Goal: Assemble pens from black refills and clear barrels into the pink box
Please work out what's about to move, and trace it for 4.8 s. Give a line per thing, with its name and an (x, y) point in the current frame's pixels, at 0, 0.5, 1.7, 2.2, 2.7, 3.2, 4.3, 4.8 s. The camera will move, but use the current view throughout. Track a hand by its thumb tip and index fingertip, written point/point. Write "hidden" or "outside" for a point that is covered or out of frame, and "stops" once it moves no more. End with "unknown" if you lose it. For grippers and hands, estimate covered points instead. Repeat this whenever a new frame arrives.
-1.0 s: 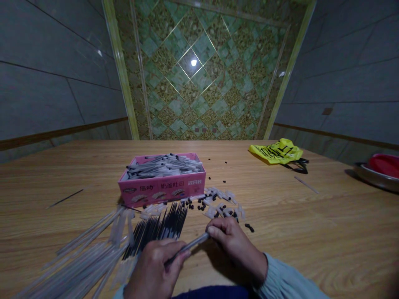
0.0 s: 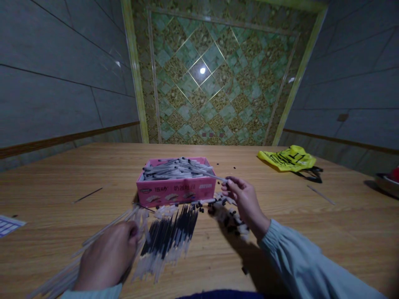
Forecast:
assembled clear pen: (213, 176) (196, 156) hidden hidden hidden hidden hidden hidden
clear pen barrel: hidden (158, 214) (171, 225) (170, 221) (167, 224) (169, 223) (170, 222) (167, 220)
right hand: (226, 181)/(226, 180) (207, 152)/(206, 152) (235, 206)/(232, 204) (236, 205)/(232, 201) (230, 205)/(226, 203) (226, 207)/(222, 202) (222, 198)/(218, 195) (209, 216)/(206, 207)

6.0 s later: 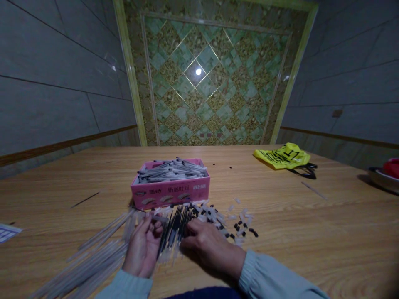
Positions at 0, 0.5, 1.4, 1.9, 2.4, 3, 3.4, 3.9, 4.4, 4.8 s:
clear pen barrel: (156, 218) (137, 216) (167, 221) (169, 221) (172, 222) (170, 220) (171, 220) (169, 221) (169, 228) (170, 230)
black pen refill: hidden (183, 234) (196, 222) (186, 226) (186, 221) hidden hidden hidden hidden hidden
small black pen plug: hidden hidden hidden hidden hidden hidden hidden (203, 213) (194, 224) (194, 228)
left hand: (152, 217)/(152, 214) (132, 215)/(131, 212) (162, 220)/(162, 217) (165, 221)/(164, 218) (169, 224)/(169, 220) (168, 223)/(167, 219) (169, 226)/(168, 220) (168, 227)/(168, 221) (176, 227)/(178, 225) (179, 226)/(179, 227)
right hand: (187, 249)/(191, 253) (186, 260)/(191, 262) (215, 224)/(213, 220) (212, 230)/(209, 228) (198, 222)/(193, 213) (201, 232)/(201, 235) (198, 225)/(194, 222) (203, 213)/(203, 215) (194, 228)/(198, 222) (195, 232)/(196, 226)

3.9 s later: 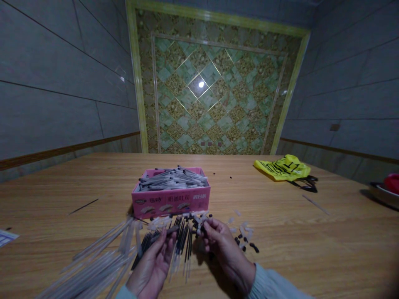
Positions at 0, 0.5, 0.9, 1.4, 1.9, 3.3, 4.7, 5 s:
clear pen barrel: (168, 232) (168, 239) (169, 241) (168, 240) (168, 240) (169, 240) (180, 236) (186, 239)
small black pen plug: (203, 224) (194, 236) (193, 240) (193, 242) (195, 242) hidden hidden hidden
left hand: (167, 238)/(167, 231) (175, 238)/(177, 237) (178, 238)/(178, 239) (183, 237)/(174, 239) (184, 237)/(175, 238) (184, 239)/(174, 238) (180, 239)/(182, 233) (185, 243)/(188, 236)
right hand: (203, 224)/(203, 226) (194, 240)/(197, 234) (195, 244)/(195, 238) (193, 242)/(197, 242) (195, 236)/(195, 247) (196, 242)/(197, 252) (210, 217)/(207, 217) (209, 218)/(206, 219)

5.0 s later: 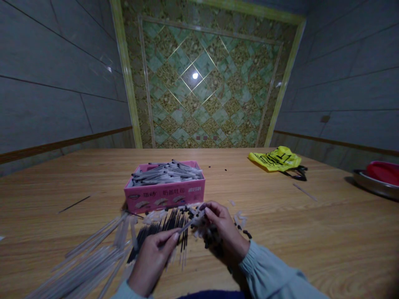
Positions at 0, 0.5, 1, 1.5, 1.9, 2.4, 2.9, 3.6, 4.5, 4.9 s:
clear pen barrel: (181, 230) (186, 231) (184, 233) (182, 231) (193, 172) (183, 174) hidden hidden hidden hidden
clear pen barrel: hidden hidden hidden hidden hidden hidden hidden (134, 219) (165, 266) (160, 232)
clear pen cap: (202, 213) (199, 220) (196, 224) (195, 224) hidden hidden hidden hidden hidden hidden
left hand: (180, 234)/(183, 227) (181, 232)/(183, 247) (178, 237)/(183, 243) (176, 237)/(180, 234) (164, 224)/(165, 209) (166, 229)/(171, 225) (119, 254)/(123, 249) (141, 217)/(144, 208) (173, 267)/(176, 265) (167, 222)/(165, 226)
right hand: (204, 209)/(201, 210) (199, 222)/(194, 222) (197, 223)/(200, 234) (195, 222)/(194, 228) (207, 173)/(203, 172) (196, 178)/(193, 177) (200, 223)/(197, 217) (184, 254)/(185, 260) (187, 264)/(188, 264) (186, 269)/(188, 270)

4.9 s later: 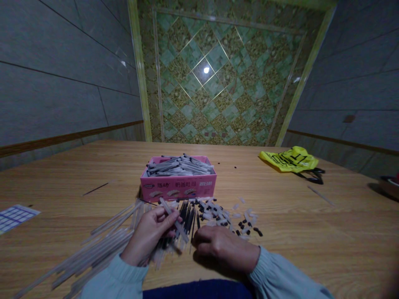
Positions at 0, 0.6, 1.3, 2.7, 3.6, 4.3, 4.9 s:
clear pen barrel: (175, 221) (169, 215) (170, 215) (172, 213) (164, 207) (168, 210) (177, 221)
black pen refill: (193, 229) (193, 229) (192, 230) (210, 217) hidden hidden hidden
left hand: (181, 212)/(179, 216) (175, 208)/(174, 212) (170, 208)/(172, 209) (168, 210)/(169, 208) (162, 211)/(163, 205) (167, 212)/(170, 208) (184, 216)/(187, 218)
right hand: (198, 257)/(200, 258) (199, 258)/(200, 256) (200, 266)/(198, 266) (223, 220)/(225, 217) (222, 225)/(218, 225) (218, 229)/(214, 226) (202, 227)/(203, 223)

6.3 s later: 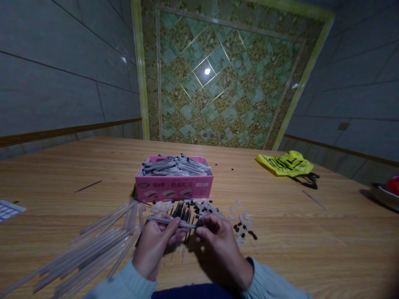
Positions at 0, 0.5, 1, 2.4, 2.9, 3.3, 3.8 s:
clear pen barrel: (173, 223) (172, 222) (171, 222) (174, 221) (172, 211) (176, 215) (187, 223)
left hand: (183, 218)/(175, 222) (183, 218)/(175, 222) (181, 217)/(176, 222) (180, 216)/(176, 219) (174, 213)/(177, 211) (180, 216)/(182, 215) (188, 228)/(190, 223)
right hand: (197, 229)/(199, 228) (198, 221)/(197, 237) (198, 229)/(196, 234) (201, 216)/(199, 241) (209, 220)/(206, 218) (207, 223)/(201, 220) (209, 205)/(209, 205)

